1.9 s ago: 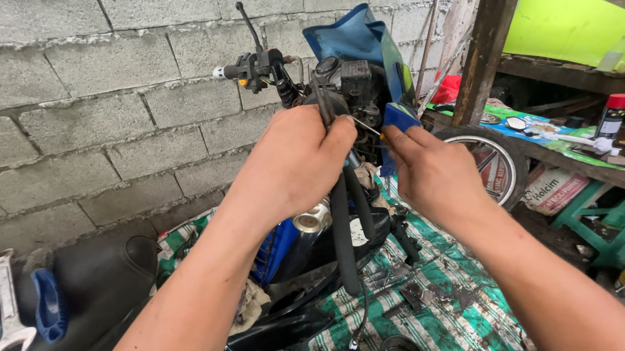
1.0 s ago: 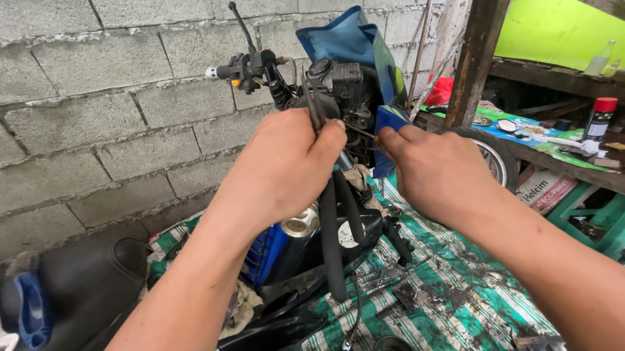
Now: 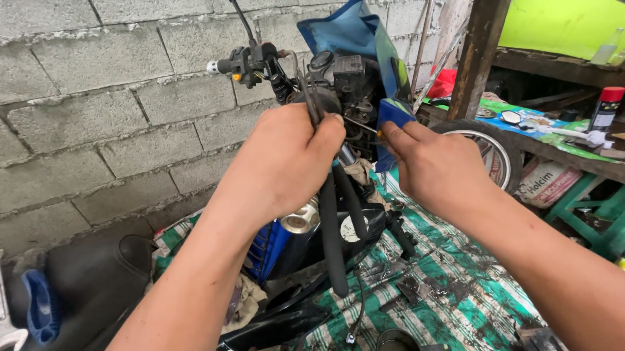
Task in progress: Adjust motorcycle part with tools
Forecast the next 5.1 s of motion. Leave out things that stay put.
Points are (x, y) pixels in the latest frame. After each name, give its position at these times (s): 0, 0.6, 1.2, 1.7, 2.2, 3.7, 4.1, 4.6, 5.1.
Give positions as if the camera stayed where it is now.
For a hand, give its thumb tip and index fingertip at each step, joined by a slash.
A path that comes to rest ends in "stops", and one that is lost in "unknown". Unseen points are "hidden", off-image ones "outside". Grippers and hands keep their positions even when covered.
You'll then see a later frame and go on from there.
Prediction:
long-nose pliers with black handles: (329, 173) (326, 173) (313, 180) (312, 180) (313, 179) (315, 178) (317, 178) (322, 177) (323, 177)
hook pick with orange handle: (379, 134) (404, 141) (387, 133) (380, 133) (386, 132) (402, 132) (395, 143) (376, 134) (372, 128)
left hand: (334, 116)/(306, 151) (334, 114)/(303, 152) (325, 125)/(295, 160) (323, 123)/(292, 158) (325, 125)/(291, 160) (325, 122)/(295, 158) (325, 121)/(304, 162) (328, 120)/(299, 153) (327, 120)/(299, 153)
right hand: (408, 159)/(385, 123) (423, 154)/(411, 131) (405, 142)/(389, 122) (394, 141)/(379, 123) (404, 143)/(387, 122) (414, 142)/(402, 124) (403, 155)/(399, 137) (392, 145)/(381, 124) (398, 153)/(383, 118)

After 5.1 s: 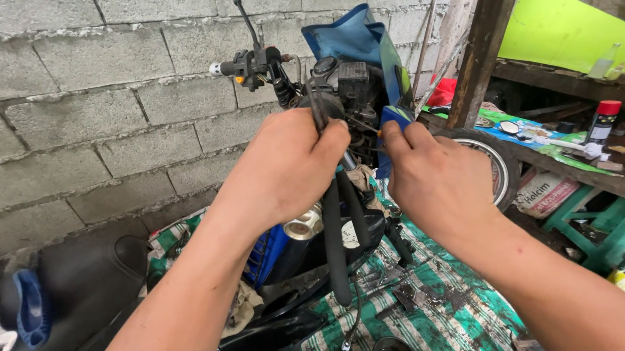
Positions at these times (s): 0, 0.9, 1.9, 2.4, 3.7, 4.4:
hook pick with orange handle: (379, 133) (377, 160) (385, 137) (391, 143) (406, 130) (441, 124)
right hand: (405, 157)/(391, 123) (377, 177)/(383, 156) (391, 148)/(386, 131) (396, 154)/(390, 139) (414, 140)/(410, 125) (449, 132)/(445, 127)

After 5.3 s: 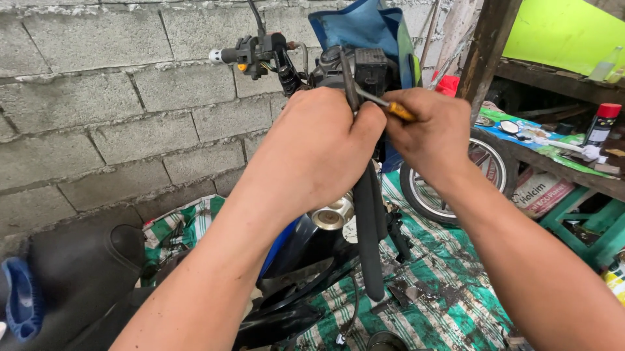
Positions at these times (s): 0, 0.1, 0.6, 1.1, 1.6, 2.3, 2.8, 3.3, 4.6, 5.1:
long-nose pliers with black handles: (364, 166) (365, 166) (364, 165) (364, 165) (320, 197) (222, 230) (217, 234) (238, 230) (232, 234) (230, 233)
hook pick with orange handle: (392, 107) (389, 110) (419, 99) (401, 84) (432, 115) (387, 181) (383, 194) (388, 190) (379, 194) (377, 196)
motorcycle handlebar assembly with gauges and blue cowl: (335, 75) (335, 75) (333, 74) (334, 73) (343, 80) (342, 109) (344, 121) (341, 123) (348, 121) (347, 120)
left hand: (371, 106)/(334, 149) (372, 106)/(330, 150) (369, 106)/(335, 147) (371, 105)/(335, 151) (341, 142)/(314, 182) (253, 198)/(264, 214) (246, 210)/(241, 225) (264, 190)/(230, 220) (261, 191)/(228, 224) (257, 189)/(228, 221)
right hand: (383, 108)/(382, 98) (385, 113)/(381, 103) (400, 105)/(397, 109) (382, 103)/(380, 100) (437, 127)/(435, 130) (410, 194)/(390, 176) (406, 204)/(386, 189) (412, 202)/(392, 186) (394, 205)/(380, 187) (398, 208)/(381, 190)

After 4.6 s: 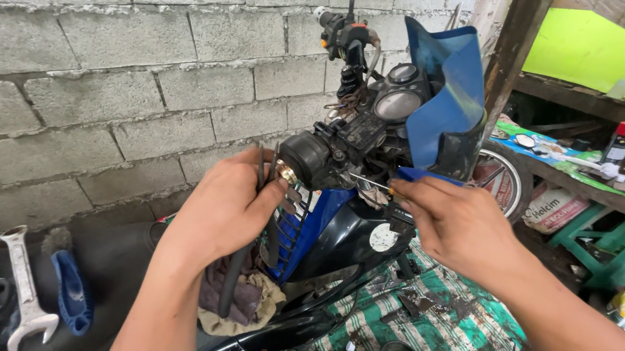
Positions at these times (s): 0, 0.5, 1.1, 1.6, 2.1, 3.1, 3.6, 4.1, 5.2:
hook pick with orange handle: (392, 191) (390, 192) (387, 192) (389, 185) (386, 187) (385, 189) (390, 187) (364, 198) (367, 188)
left hand: (282, 183)/(251, 211) (280, 181)/(251, 208) (280, 181)/(252, 204) (278, 181)/(256, 202) (281, 182)/(278, 210) (283, 181)/(251, 205) (284, 181)/(249, 203) (286, 183)/(251, 205) (288, 182)/(256, 201)
right hand: (406, 202)/(393, 184) (410, 204)/(394, 187) (406, 201)/(388, 187) (404, 195)/(392, 181) (401, 195)/(389, 185) (398, 197)/(387, 187) (400, 196)/(393, 184) (393, 209)/(364, 202) (386, 196)/(367, 191)

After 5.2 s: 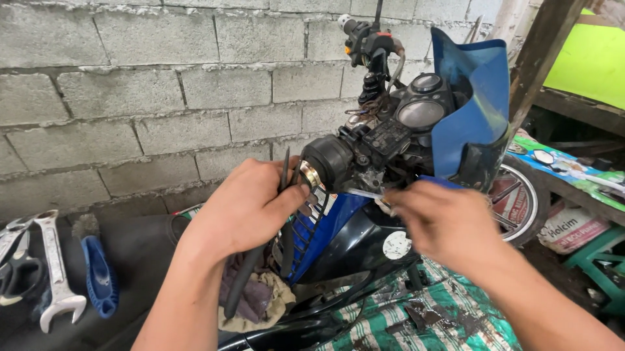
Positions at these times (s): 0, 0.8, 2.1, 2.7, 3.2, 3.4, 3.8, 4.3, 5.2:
long-nose pliers with black handles: (271, 222) (274, 225) (275, 229) (277, 218) (279, 223) stops
hook pick with orange handle: (384, 198) (398, 203) (394, 199) (411, 212) (379, 204) (374, 197) (412, 234) (418, 190) (444, 203)
motorcycle handlebar assembly with gauges and blue cowl: (389, 129) (385, 129) (378, 129) (381, 128) (375, 131) (375, 131) (376, 130) (380, 126) (382, 128)
left hand: (305, 188)/(273, 205) (308, 188)/(275, 207) (310, 189)/(273, 212) (307, 178)/(280, 198) (309, 179)/(284, 214) (308, 172)/(287, 210) (312, 173)/(291, 211) (315, 182)/(291, 216) (311, 184)/(287, 203)
right hand: (403, 206)/(384, 201) (410, 212)/(401, 200) (408, 206)/(399, 195) (388, 197)/(395, 182) (371, 179)/(369, 172) (371, 173)/(368, 173) (391, 221)/(405, 228) (400, 171)/(395, 164) (406, 197)/(415, 189)

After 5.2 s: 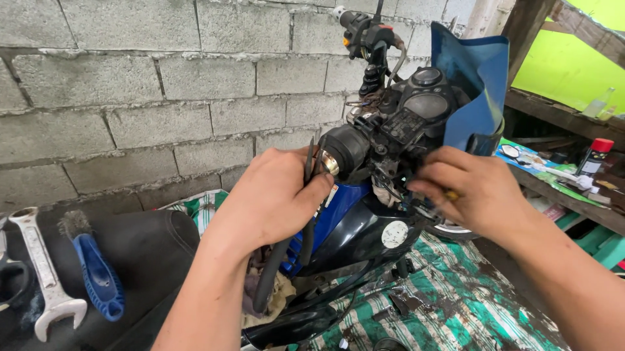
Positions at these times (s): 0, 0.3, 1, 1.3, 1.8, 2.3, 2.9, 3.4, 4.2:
long-nose pliers with black handles: (296, 214) (294, 215) (297, 216) (296, 218) (295, 218) (297, 215) (299, 212) (298, 214) (284, 212)
hook pick with orange handle: (448, 194) (423, 194) (445, 195) (422, 197) (442, 201) (432, 157) (443, 174) (417, 162) (438, 192)
right hand: (411, 188)/(420, 181) (414, 181)/(388, 163) (413, 193)/(417, 181) (405, 181)/(390, 162) (428, 201)/(434, 199) (393, 159)/(405, 166) (409, 163)/(408, 159) (400, 161)/(407, 167) (438, 213)/(428, 172)

